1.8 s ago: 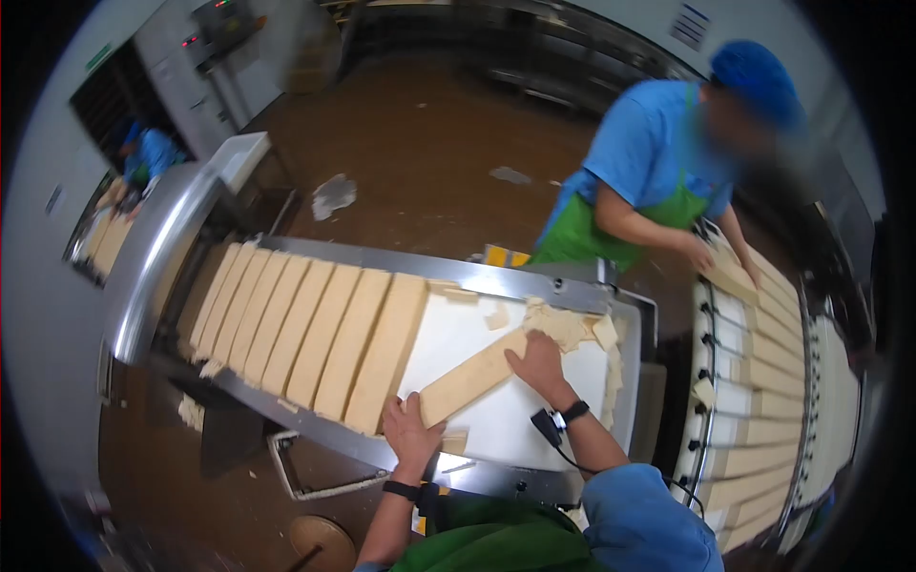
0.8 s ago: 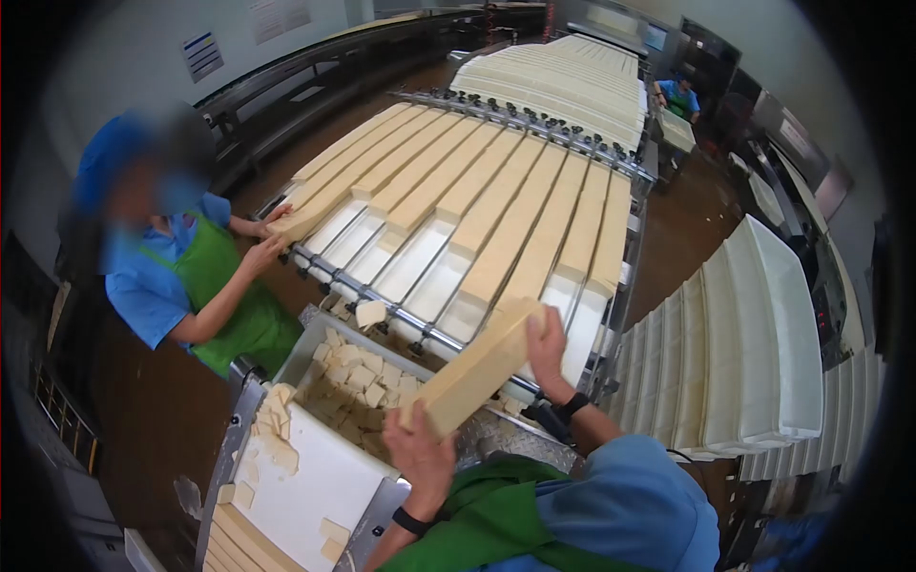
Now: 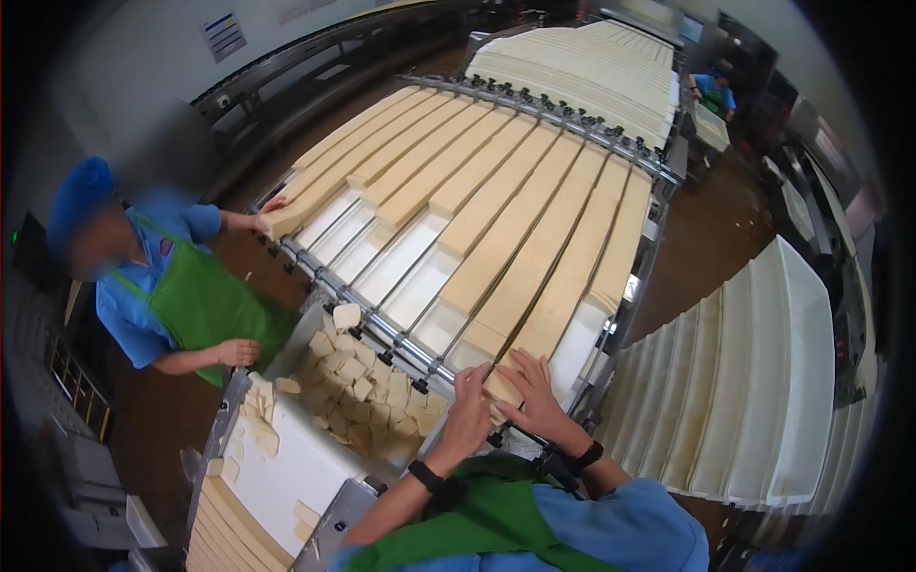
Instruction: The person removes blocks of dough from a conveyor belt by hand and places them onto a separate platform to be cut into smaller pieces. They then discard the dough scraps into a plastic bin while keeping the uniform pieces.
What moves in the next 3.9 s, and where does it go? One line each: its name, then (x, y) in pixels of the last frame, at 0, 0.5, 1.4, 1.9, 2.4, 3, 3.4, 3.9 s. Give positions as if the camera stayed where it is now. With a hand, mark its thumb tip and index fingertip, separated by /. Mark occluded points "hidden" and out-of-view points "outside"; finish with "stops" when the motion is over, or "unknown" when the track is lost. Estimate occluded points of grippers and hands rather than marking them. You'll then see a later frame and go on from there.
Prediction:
long dough block: (538, 340) (525, 341) (494, 351) (512, 345) stops
long dough block: (246, 526) (246, 526) (246, 526) (250, 508) (253, 507) (273, 486) (313, 451) (550, 401)
left hand: (484, 401)/(487, 363) (421, 418)/(417, 382) (282, 540)/(264, 539) (285, 543)/(267, 555) (284, 534)/(263, 547) (292, 522)/(263, 517) (307, 499)/(279, 482) (515, 470)/(502, 427)
right hand: (502, 400)/(504, 363) (500, 406)/(482, 397) (476, 406)/(457, 377) (227, 488)/(213, 475) (224, 482)/(216, 467) (266, 451)/(268, 426) (341, 424)/(350, 393) (594, 321)/(592, 318)

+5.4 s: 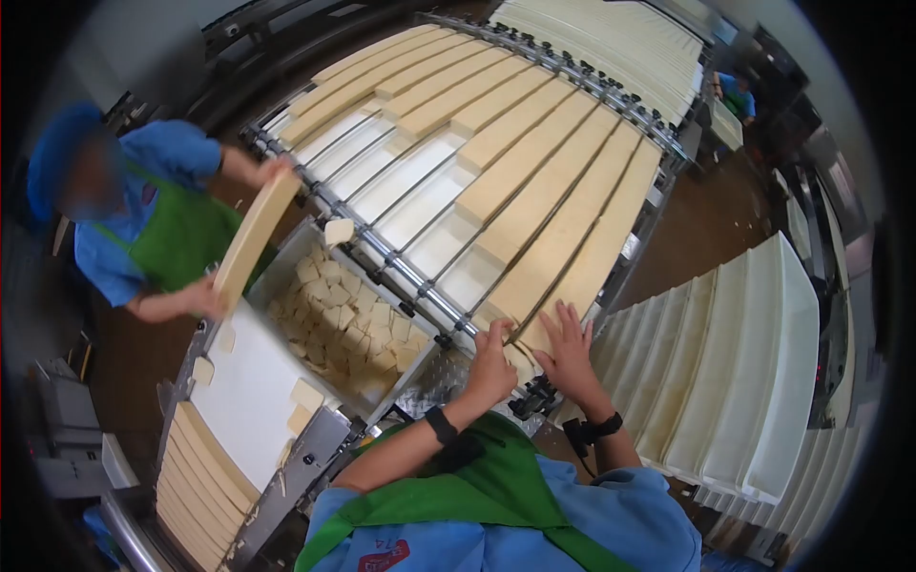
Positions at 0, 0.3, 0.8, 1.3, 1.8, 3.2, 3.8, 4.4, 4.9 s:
long dough block: (575, 293) (567, 290) (558, 275) (550, 268) stops
long dough block: (215, 458) (215, 458) (215, 458) (231, 438) (240, 426) (291, 265) (276, 328) (230, 343) (232, 339)
small dough chunk: (515, 360) (402, 354) hidden hidden hidden hidden hidden hidden hidden
left hand: (507, 367)/(508, 323) (399, 368)/(384, 332) (244, 471)/(223, 479) (248, 480)/(229, 492) (249, 471)/(225, 477) (278, 303)/(241, 298) (288, 369)/(255, 346) (289, 385)/(256, 352) (286, 382)/(256, 350)
right hand: (536, 353)/(545, 312) (523, 352)/(537, 303) (486, 325)/(483, 278) (194, 419)/(179, 406) (202, 398)/(201, 382) (298, 237)/(289, 184) (192, 269)/(191, 257) (175, 348)/(158, 327) (191, 323)/(180, 278)

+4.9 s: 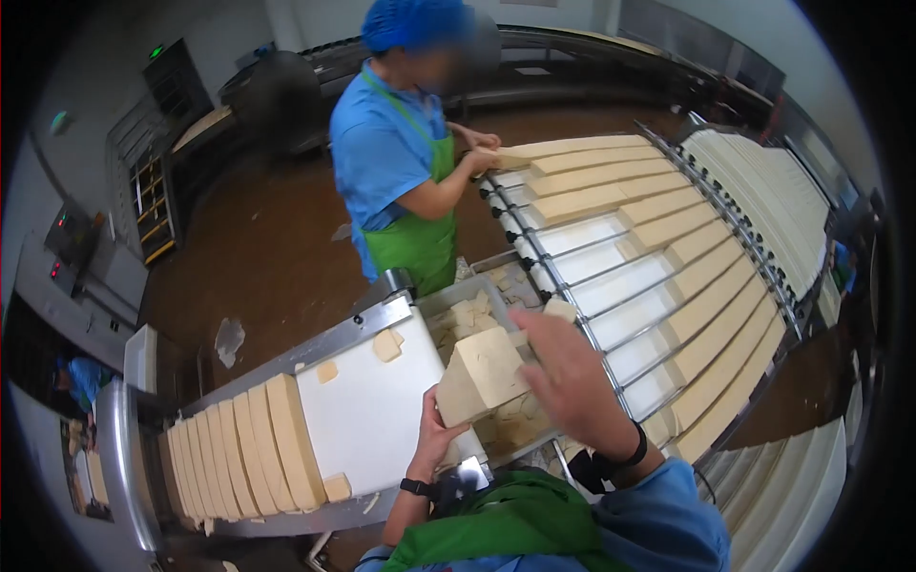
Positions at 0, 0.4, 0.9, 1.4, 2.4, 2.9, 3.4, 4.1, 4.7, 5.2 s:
long dough block: (477, 378) (554, 315) (611, 287) (633, 277) (637, 273) (649, 267) stops
left hand: (473, 427)/(448, 384) (515, 359)/(494, 328) (601, 305)/(590, 270) (620, 283)/(603, 251) (506, 342)/(491, 315) (524, 380)/(507, 360) (525, 395)/(512, 375) (493, 427)/(489, 410) (317, 498)/(301, 505) (322, 482)/(291, 486)
right hand: (517, 365)/(521, 316) (612, 285)/(623, 256) (645, 261)/(648, 260) (650, 275)/(659, 254) (608, 296)/(607, 277) (602, 290)/(600, 282) (625, 280)/(630, 274) (563, 322)/(563, 311) (313, 445)/(297, 431) (282, 389)/(282, 383)

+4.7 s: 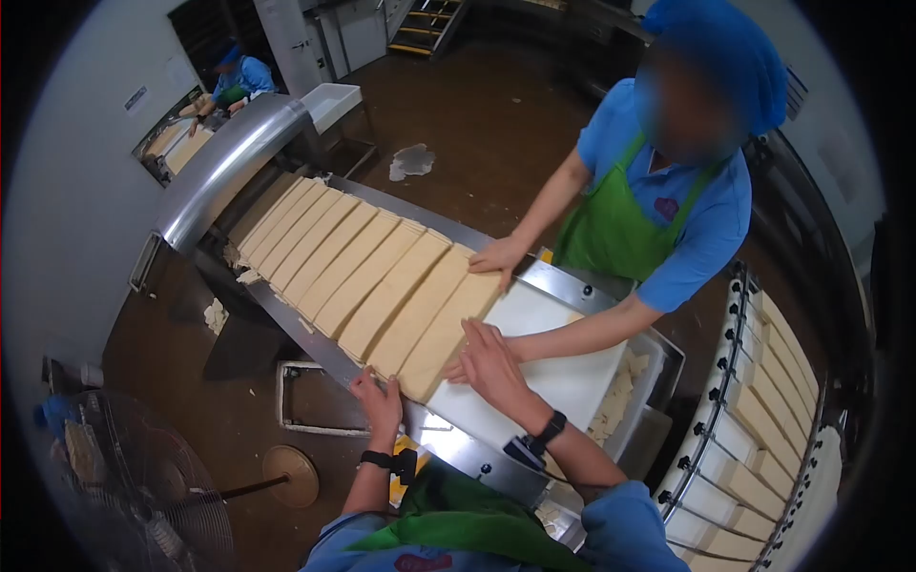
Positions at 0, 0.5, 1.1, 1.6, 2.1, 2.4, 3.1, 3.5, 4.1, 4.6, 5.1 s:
long dough block: (418, 310) (422, 313) (464, 331) (529, 387) (712, 498) (725, 511) stops
long dough block: (389, 296) (389, 296) (389, 296) (389, 296) (389, 296) (389, 296) (389, 296) (389, 296) (432, 312) (514, 366) (614, 453)
left hand: (392, 378)/(369, 367) (413, 372)/(381, 345) (428, 378)/(416, 338) (462, 398)/(465, 359) (656, 493)/(687, 468) (694, 513)/(721, 486) (680, 469)/(702, 451) (428, 377)/(400, 364) (423, 374)/(390, 344) (452, 395)/(450, 350) (515, 425)/(528, 396)
right hand: (465, 353)/(468, 328) (462, 263)/(465, 259) (510, 310)/(526, 300) (559, 389)/(588, 385) (727, 507)/(731, 505) (726, 505)/(734, 510) (689, 500)/(715, 490) (620, 417)/(639, 395) (462, 275)/(478, 262) (560, 364)/(584, 363) (623, 451)/(650, 451)

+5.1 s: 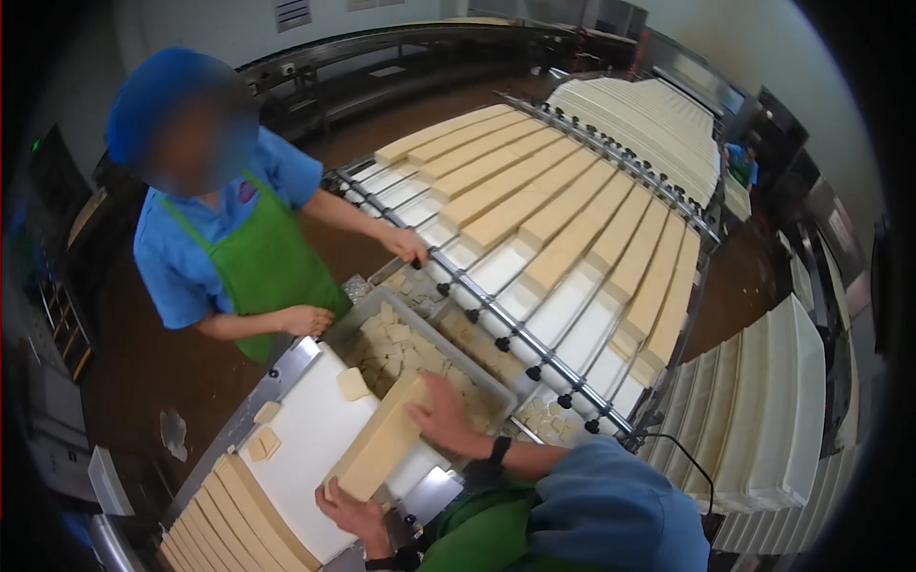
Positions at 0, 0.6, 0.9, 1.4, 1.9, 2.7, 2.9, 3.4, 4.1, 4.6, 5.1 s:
long dough block: (382, 439) (567, 306) (577, 290) (574, 288) (579, 297) stops
long dough block: (265, 515) (265, 515) (265, 515) (265, 515) (265, 515) (281, 506) (303, 479) (360, 464) (598, 333) (611, 312) (606, 310)
small dough chunk: hidden hidden (534, 332) (474, 359) hidden hidden hidden hidden hidden hidden hidden
left hand: (363, 489)/(333, 477) (551, 341)/(527, 313) (539, 331)/(524, 307) (472, 373)/(461, 344) (324, 525)/(297, 537) (322, 536)/(295, 548) (335, 525)/(298, 525) (355, 509)/(323, 502) (583, 376)/(559, 345) (570, 360)/(557, 329) (539, 378)/(542, 343)
right hand: (410, 404)/(423, 373) (575, 280)/(588, 267) (552, 323)/(560, 292) (544, 339)/(529, 312) (408, 406)/(388, 383) (258, 462)/(248, 442) (295, 430)/(293, 402) (370, 432)/(377, 400) (602, 295)/(612, 285) (573, 363)/(578, 326) (569, 367)/(560, 349)

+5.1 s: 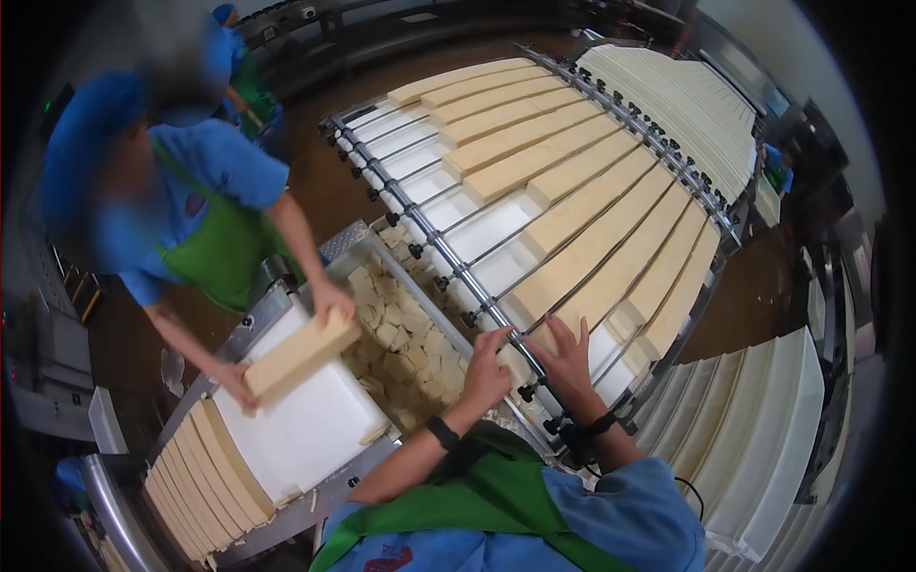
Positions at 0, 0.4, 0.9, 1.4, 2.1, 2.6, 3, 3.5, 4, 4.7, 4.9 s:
long dough block: (584, 307) (581, 305) (572, 326) (572, 326) (572, 326) (572, 326) (572, 326) hidden hidden hidden hidden
long dough block: (232, 460) (232, 460) (232, 460) (237, 452) (278, 427) (307, 429) (397, 338) (494, 221) (507, 202) (483, 222) (483, 222)
left hand: (500, 366)/(508, 328) (399, 385)/(391, 353) (263, 496)/(242, 503) (269, 493)/(246, 503) (284, 478)/(254, 467) (301, 471)/(271, 455) (355, 386)/(329, 364) (459, 255)/(435, 218) (441, 247)/(437, 229) (275, 474)/(252, 484) (277, 496)/(258, 510)
right hand: (539, 357)/(530, 337) (536, 355)/(531, 347) (395, 372)/(376, 344) (214, 416)/(205, 400) (285, 392)/(292, 367) (322, 404)/(333, 376) (440, 311)/(461, 280) (513, 200)/(532, 191) (454, 249)/(455, 216) (310, 346)/(297, 322) (239, 415)/(226, 400)

